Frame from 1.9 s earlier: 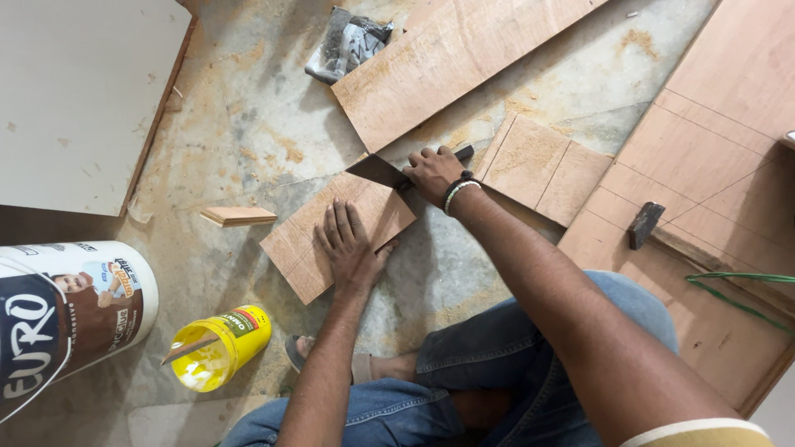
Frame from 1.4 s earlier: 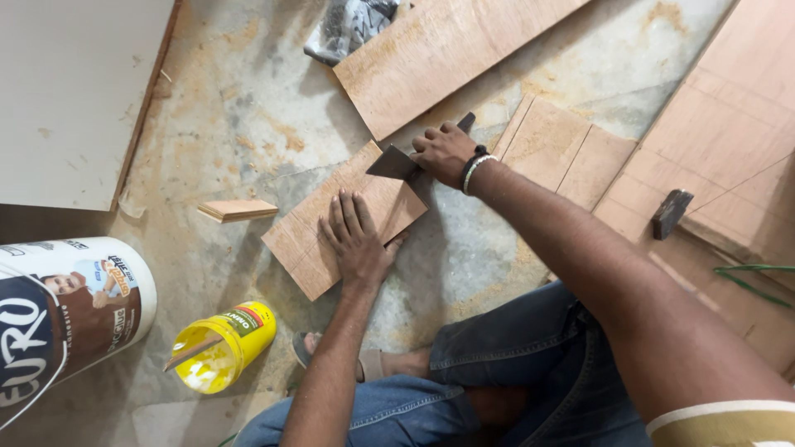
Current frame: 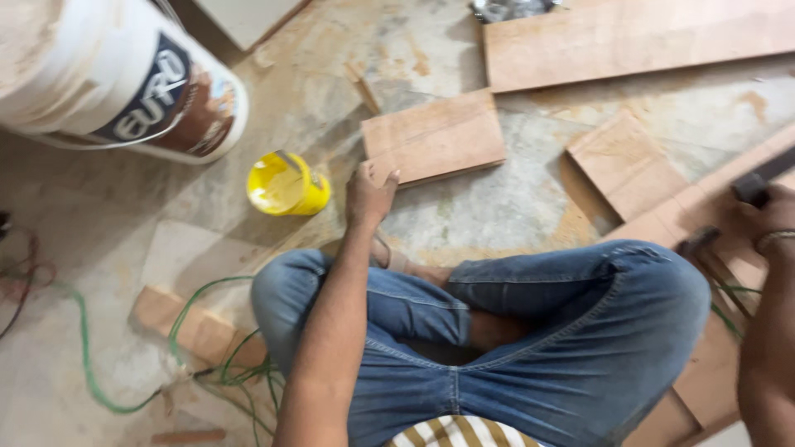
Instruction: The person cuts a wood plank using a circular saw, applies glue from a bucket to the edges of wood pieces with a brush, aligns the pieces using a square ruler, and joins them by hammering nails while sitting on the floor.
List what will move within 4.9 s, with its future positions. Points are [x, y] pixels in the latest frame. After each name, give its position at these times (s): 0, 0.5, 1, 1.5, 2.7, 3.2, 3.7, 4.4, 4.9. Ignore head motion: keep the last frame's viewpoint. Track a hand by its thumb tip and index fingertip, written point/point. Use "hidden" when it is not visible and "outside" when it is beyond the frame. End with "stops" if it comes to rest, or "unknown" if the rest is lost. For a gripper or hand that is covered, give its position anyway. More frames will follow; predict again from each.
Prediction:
wooden-handled hammer: [724, 283] [724, 283] [785, 279] hidden [545, 128] [532, 139] [540, 133] [556, 140] [558, 184]
left hand: [399, 173]/[373, 163] [454, 181]/[449, 163] [475, 217]/[471, 197] [488, 205]/[476, 180] [427, 12]/[433, 20] [459, 45]/[454, 41] [458, 26]/[455, 33] [504, 191]/[500, 184] [470, 158]/[471, 157]

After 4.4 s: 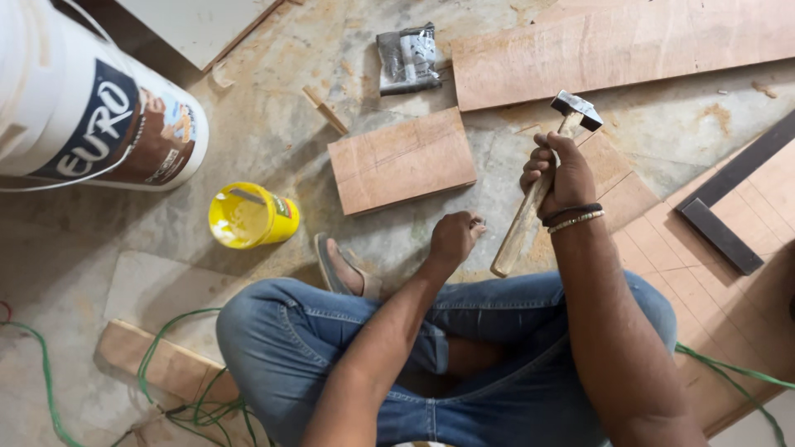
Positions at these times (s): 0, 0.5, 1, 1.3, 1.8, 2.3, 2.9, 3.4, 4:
wooden-handled hammer: [540, 184] [540, 230] [525, 225] [569, 181] [525, 126] [547, 142] [553, 161] [554, 161] [549, 153]
thin metal nail: [477, 222] hidden hidden hidden [459, 146] [458, 153] hidden hidden hidden
left hand: [485, 228]/[480, 220] [450, 193]/[451, 191] [476, 184]/[476, 180] [471, 174]/[471, 170] [459, 150]/[458, 143] stops
right hand: [553, 137]/[542, 141] [530, 213]/[520, 206] [508, 267]/[497, 256] [551, 229]/[547, 224] [549, 167]/[555, 166] [551, 166]/[561, 164] [557, 179]/[565, 172] stops

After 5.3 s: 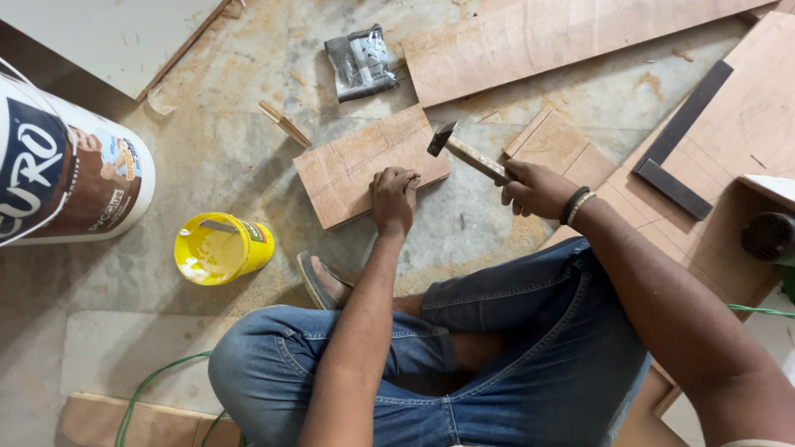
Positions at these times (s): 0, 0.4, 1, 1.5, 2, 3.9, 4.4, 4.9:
wooden-handled hammer: [487, 166] [470, 180] [468, 187] [472, 174] [474, 166] [518, 149] [526, 160] [521, 183]
left hand: [417, 178]/[415, 174] [418, 182]/[414, 178] [414, 183]/[414, 177] [420, 190]/[412, 180] [397, 206]/[382, 155] [414, 200]/[396, 154] [425, 189]/[409, 144] [427, 188]/[412, 143]
right hand: [507, 185]/[506, 189] [492, 197]/[492, 187] [489, 203]/[490, 195] [491, 193]/[496, 188] [491, 186]/[497, 182] [514, 157]/[509, 163] [519, 155]/[513, 164] [510, 171]/[501, 176]

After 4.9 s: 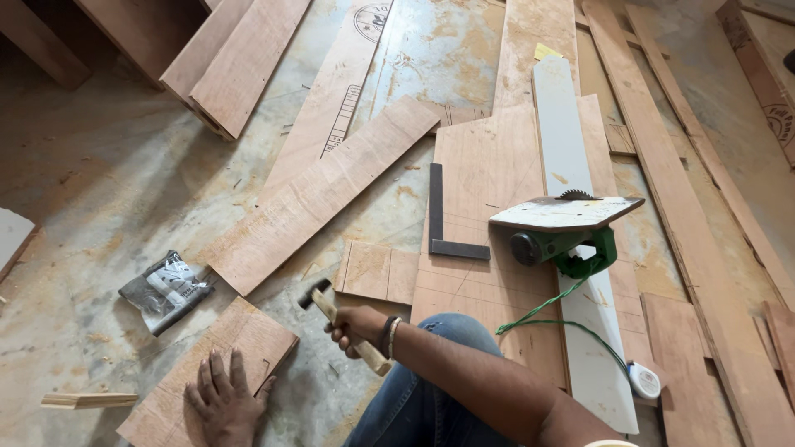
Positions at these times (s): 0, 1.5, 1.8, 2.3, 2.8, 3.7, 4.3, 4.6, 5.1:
wooden-handled hammer: [345, 327] [335, 338] [334, 338] [336, 341] [336, 340] [336, 325] [325, 367] [311, 399] [289, 351]
right hand: [331, 323]/[326, 331] [326, 339]/[324, 346] [325, 338]/[323, 346] [324, 343]/[324, 349] [326, 341]/[326, 347] [332, 335]/[328, 330] [332, 392]/[322, 383] [314, 428]/[308, 419] [308, 427]/[288, 415]

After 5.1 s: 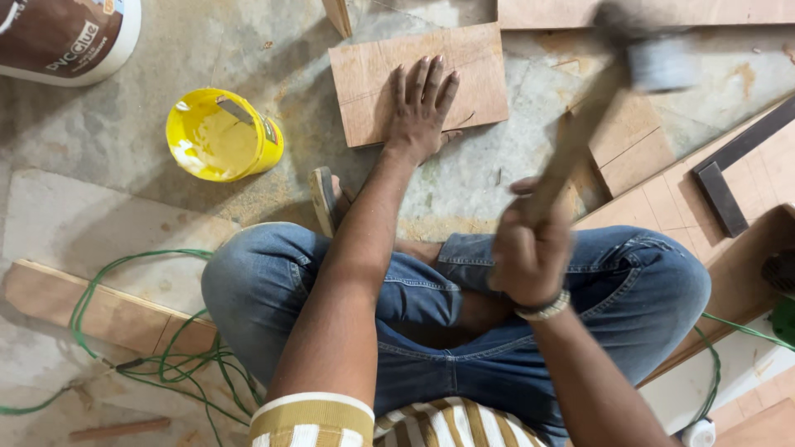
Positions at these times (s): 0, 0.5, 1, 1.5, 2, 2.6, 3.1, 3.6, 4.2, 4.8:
wooden-handled hammer: [574, 139] [596, 144] [504, 197] [503, 186] [509, 178] [549, 182] [521, 177] [519, 175] [522, 165] [519, 169]
small narrow plywood piece: [337, 15] [337, 15] [337, 15] [337, 15] [337, 15] [337, 15] [337, 15] [323, 1] outside outside
left hand: [461, 133]/[454, 72] [461, 138]/[456, 75] [452, 127]/[455, 58] [460, 88]/[450, 30] [445, 49]/[422, 11] [363, 86]/[336, 77] [362, 122]/[325, 111] [350, 21]/outside [285, 13]/[267, 5] outside
right hand: [514, 216]/[509, 189] [546, 209]/[540, 185] [498, 196]/[491, 189] [498, 186]/[488, 179] [498, 185]/[489, 179] [539, 189]/[527, 179] [516, 183]/[505, 176] [514, 178]/[501, 170] [518, 168]/[506, 160] [516, 172]/[501, 162]

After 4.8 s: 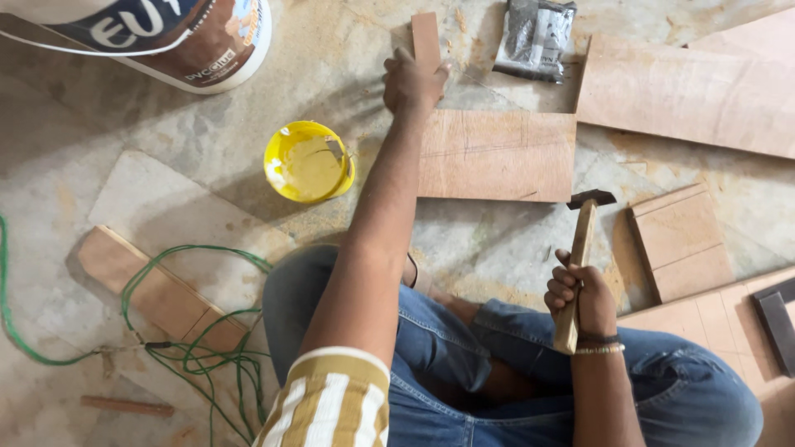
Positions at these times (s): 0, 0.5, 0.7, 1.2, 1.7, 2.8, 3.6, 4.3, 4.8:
wooden-handled hammer: [578, 264] [578, 253] [579, 258] [612, 232] [610, 173] [631, 186] [757, 227] [648, 224] [628, 233]
small narrow plywood piece: [426, 47] [387, 60] [387, 112] [403, 139] [404, 136] hidden [421, 155] stops
left hand: [445, 70]/[402, 60] [395, 85]/[386, 84] [390, 133]/[388, 137] [406, 148]/[401, 157] [414, 149]/[403, 161] [441, 146]/[426, 146] [527, 205]/[511, 140] [546, 199]/[538, 140] [548, 198]/[540, 139]
right hand: [574, 266]/[559, 253] [573, 256]/[559, 243] [574, 257]/[562, 247] [588, 236]/[585, 234] [576, 187]/[588, 188] [601, 193]/[614, 188] [732, 188]/[725, 185] [657, 267]/[659, 261] [640, 271]/[651, 268]

